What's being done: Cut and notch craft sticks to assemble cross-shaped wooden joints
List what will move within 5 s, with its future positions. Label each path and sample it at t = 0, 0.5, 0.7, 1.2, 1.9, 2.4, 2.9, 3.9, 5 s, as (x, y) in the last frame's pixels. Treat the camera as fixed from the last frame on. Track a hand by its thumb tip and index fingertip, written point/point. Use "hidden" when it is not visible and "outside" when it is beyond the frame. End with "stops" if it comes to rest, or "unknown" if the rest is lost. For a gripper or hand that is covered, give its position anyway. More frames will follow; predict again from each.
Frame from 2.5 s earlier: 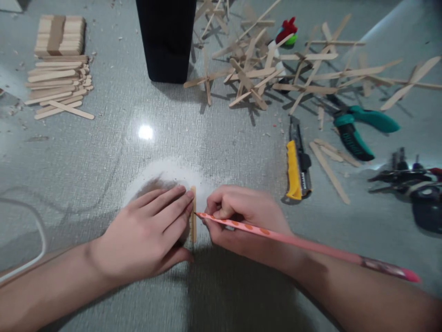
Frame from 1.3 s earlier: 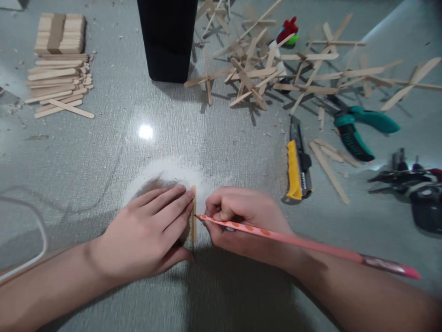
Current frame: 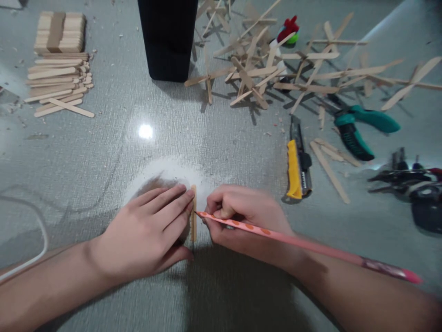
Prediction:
pink pencil: (302, 243) (301, 240) (301, 241) (306, 237) (315, 238) (244, 278) (239, 271) (229, 246) (284, 249)
thin wooden craft stick: (193, 223) (193, 223) (193, 223) (193, 223) (193, 223) (193, 223) (199, 218) (194, 209) (194, 208)
left hand: (196, 248)/(194, 205) (196, 247)/(195, 205) (196, 248)/(194, 207) (196, 248)/(193, 208) (195, 251)/(190, 211) (194, 251)/(191, 209) (193, 240)/(195, 205) (182, 219)/(191, 207) (184, 220)/(188, 209)
right hand: (214, 213)/(231, 228) (210, 209)/(231, 224) (212, 210)/(232, 224) (212, 212)/(233, 224) (213, 210)/(225, 222) (206, 245)/(211, 257) (208, 236)/(215, 251) (207, 216)/(208, 229) (226, 216)/(209, 220)

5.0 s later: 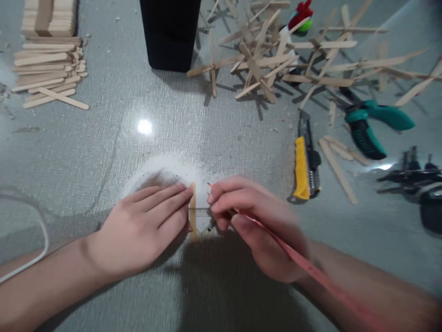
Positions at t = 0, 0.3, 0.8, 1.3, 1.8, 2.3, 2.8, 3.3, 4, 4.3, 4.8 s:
pink pencil: (298, 258) (316, 245) (310, 257) (307, 257) (305, 248) (304, 245) stops
right hand: (231, 218)/(213, 222) (240, 216)/(211, 225) (214, 214)/(220, 226) (212, 215)/(222, 230) (214, 216)/(223, 227) (214, 216)/(224, 227) (215, 213)/(226, 227) stops

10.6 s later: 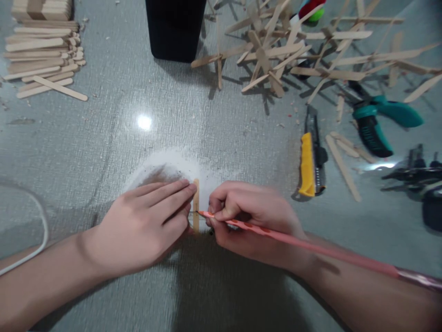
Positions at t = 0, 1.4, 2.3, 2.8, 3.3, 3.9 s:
pink pencil: (313, 247) (319, 262) (327, 247) (323, 247) (320, 251) (315, 251)
left hand: (188, 221)/(190, 210) (192, 224)/(194, 205) (191, 221)/(195, 205) (193, 224)/(196, 206) (189, 222)/(195, 204) (188, 221)/(196, 202)
right hand: (216, 217)/(230, 231) (223, 260)/(232, 277) (220, 215)/(230, 226) (217, 214)/(228, 227) (216, 214)/(227, 227) (215, 218)/(232, 230)

